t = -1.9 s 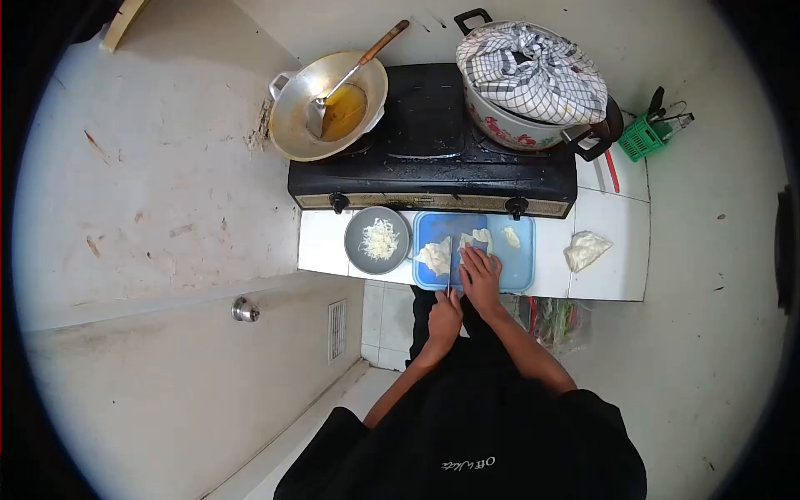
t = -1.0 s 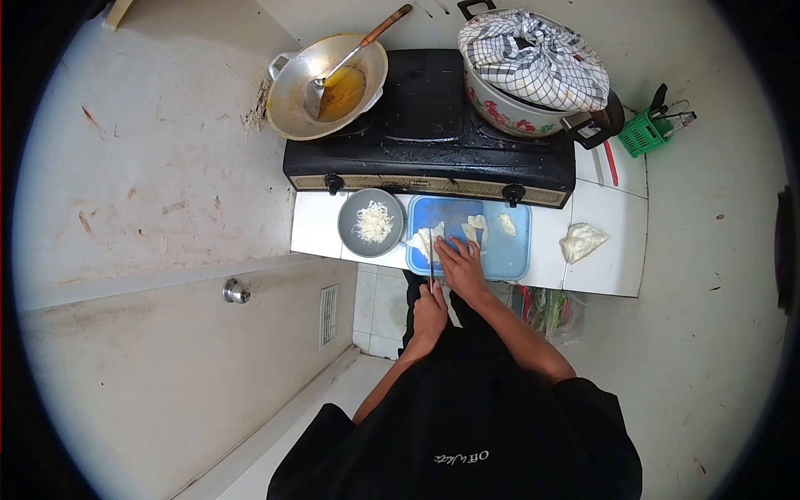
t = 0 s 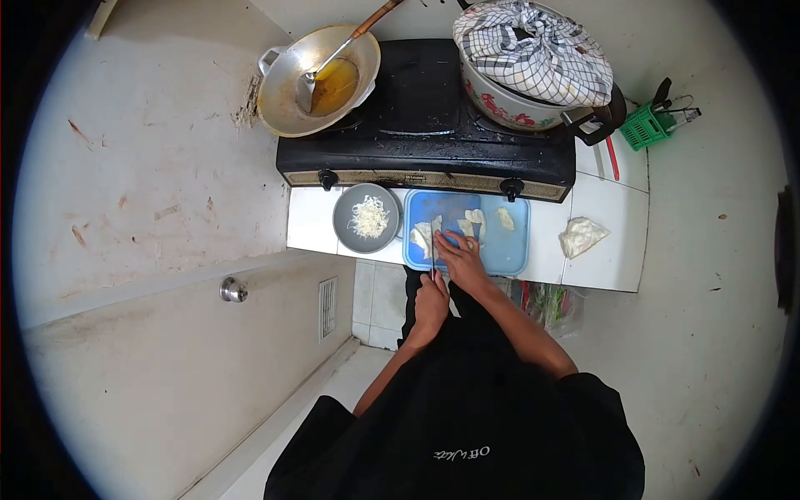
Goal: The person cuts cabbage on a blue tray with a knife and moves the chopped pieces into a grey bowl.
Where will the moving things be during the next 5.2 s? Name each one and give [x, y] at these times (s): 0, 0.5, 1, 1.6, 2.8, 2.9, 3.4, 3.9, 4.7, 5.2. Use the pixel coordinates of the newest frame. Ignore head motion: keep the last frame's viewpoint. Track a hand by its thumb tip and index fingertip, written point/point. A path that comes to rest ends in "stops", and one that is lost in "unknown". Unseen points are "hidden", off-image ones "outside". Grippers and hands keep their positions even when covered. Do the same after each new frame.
red-handled kitchen knife: [432, 254] [430, 247] [432, 255] [433, 247] [412, 261] [413, 260] [415, 261] [412, 261] [419, 248] [415, 252]
left hand: [439, 273]/[432, 280] [437, 266]/[429, 273] [436, 282]/[429, 288] [434, 267]/[428, 272] [417, 281]/[416, 291] [417, 280]/[416, 290] [416, 280]/[413, 292] [415, 275]/[412, 285] [415, 267]/[403, 271] [414, 274]/[401, 278]
right hand: [446, 259]/[436, 241] [439, 255]/[436, 238] [441, 248]/[439, 231] [455, 242]/[453, 227] [447, 250]/[427, 240] [451, 251]/[431, 242] [433, 242]/[437, 229] [428, 240]/[433, 225] stops

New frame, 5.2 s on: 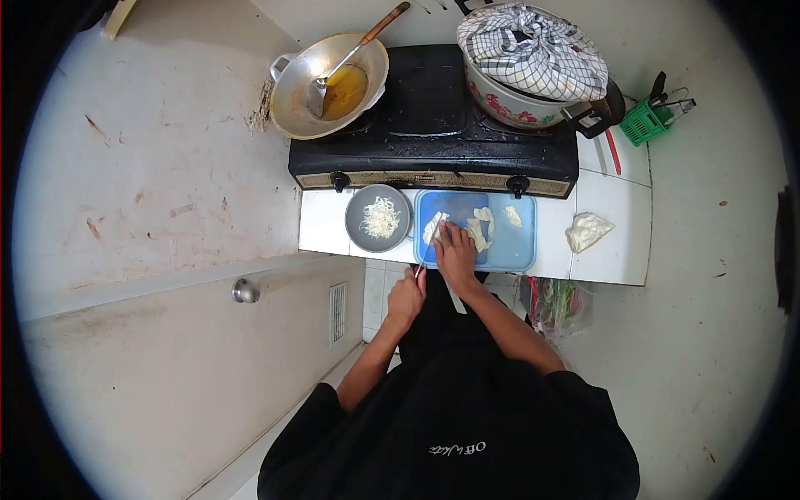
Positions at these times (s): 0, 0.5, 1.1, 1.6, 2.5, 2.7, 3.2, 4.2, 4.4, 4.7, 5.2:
left hand: [425, 272]/[413, 276] [421, 280]/[409, 285] [431, 271]/[421, 274] [428, 275]/[414, 275] [428, 275]/[417, 279] [423, 267]/[416, 274] [411, 263]/[401, 271] [422, 259]/[414, 268] [427, 257]/[418, 265] stops
right hand: [437, 242]/[443, 224] [440, 236]/[445, 221] [453, 252]/[453, 239] [457, 252]/[453, 239] [456, 253]/[453, 237] [454, 253]/[454, 238] [447, 230]/[449, 213] [441, 220]/[443, 214] [445, 219]/[448, 213] [453, 215]/[451, 209] [443, 218]/[445, 211]

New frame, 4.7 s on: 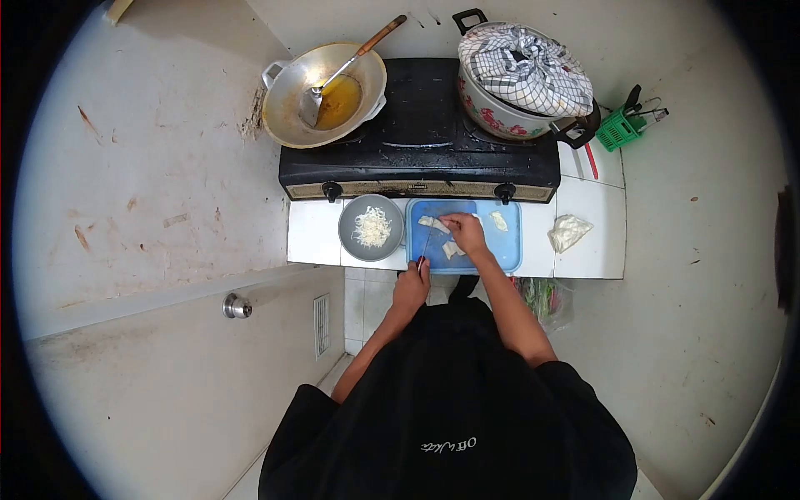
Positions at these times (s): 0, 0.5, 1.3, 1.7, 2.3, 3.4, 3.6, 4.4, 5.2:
red-handled kitchen knife: [426, 246] [424, 246] [418, 247] [410, 245] [429, 241] [434, 245] [435, 241] [441, 234] [417, 245]
rounded cabbage piece: [473, 218] [473, 218] [473, 218] [473, 218] [473, 218] [436, 224] stops
left hand: [427, 262]/[415, 271] [425, 261]/[412, 269] [417, 266]/[409, 275] [411, 264]/[405, 276] [426, 262]/[417, 270] [435, 260]/[425, 268] [436, 258]/[425, 266] [440, 255]/[428, 262] [418, 262]/[411, 273]
right hand: [444, 222]/[442, 217] [435, 226]/[436, 219] [439, 225]/[441, 210] [431, 226]/[429, 214] [487, 227]/[492, 214] [451, 228]/[451, 219] [451, 229]/[450, 223] [447, 226]/[448, 224] [442, 219]/[446, 208]

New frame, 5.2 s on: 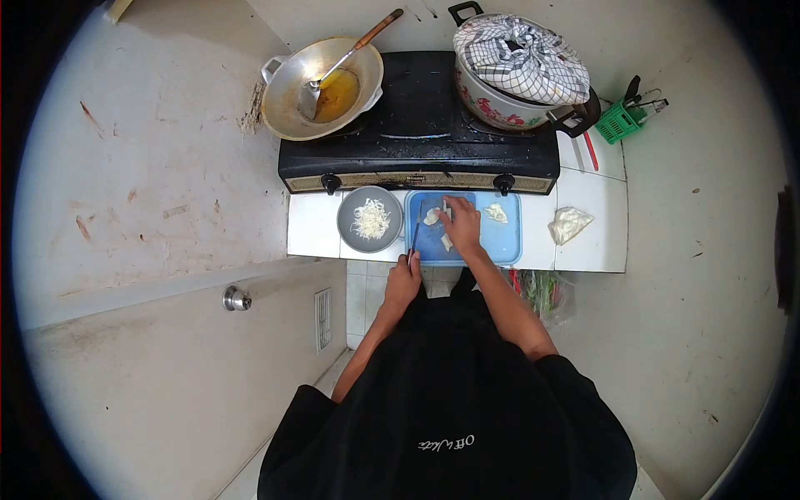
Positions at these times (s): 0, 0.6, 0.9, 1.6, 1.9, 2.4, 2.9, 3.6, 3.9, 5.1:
red-handled kitchen knife: [415, 236] [417, 238] [419, 231] [430, 238] [447, 246] [440, 246] [455, 248] [453, 253] [460, 243] [431, 238]
left hand: [417, 253]/[409, 264] [415, 257]/[408, 267] [418, 254]/[411, 265] [430, 253]/[421, 262] [443, 264]/[435, 271] [437, 265]/[427, 270] [452, 266]/[440, 272] [449, 272]/[435, 276] [456, 258]/[444, 261] [431, 253]/[423, 263]
right hand: [441, 210]/[444, 199] [428, 221]/[428, 213] [448, 215]/[446, 209] [465, 239]/[474, 230] [455, 236]/[462, 224] [474, 233]/[474, 227] [473, 241]/[476, 229] [478, 238]/[480, 227] [487, 235]/[491, 221] [489, 234]/[495, 221]

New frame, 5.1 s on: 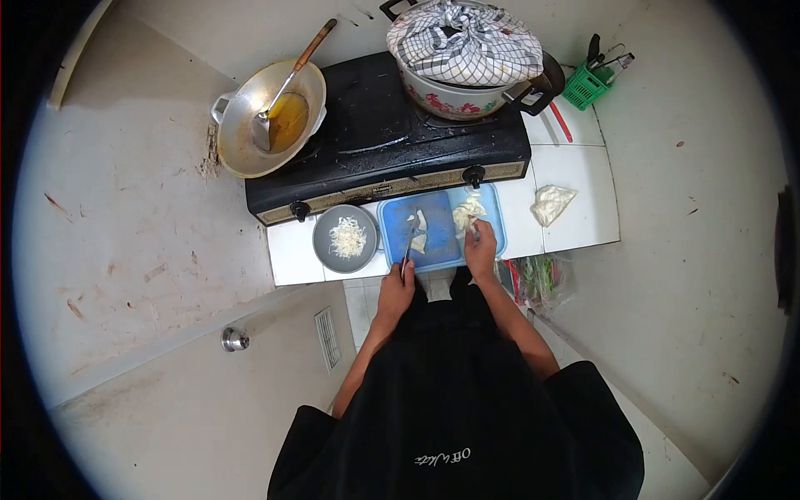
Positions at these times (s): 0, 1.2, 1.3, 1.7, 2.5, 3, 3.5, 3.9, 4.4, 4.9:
left hand: [411, 263]/[405, 273] [403, 267]/[398, 279] [400, 269]/[395, 281] [397, 272]/[392, 284] [404, 264]/[398, 272] [416, 262]/[407, 269] [404, 269]/[397, 277] [407, 276]/[398, 283] [406, 265]/[396, 271] [411, 276]/[401, 282]
right hand: [468, 231]/[472, 216] [462, 216]/[466, 203] [428, 242]/[428, 228] [436, 250]/[426, 242] [458, 223]/[458, 214] [429, 248]/[435, 232] [420, 243]/[416, 232] stops

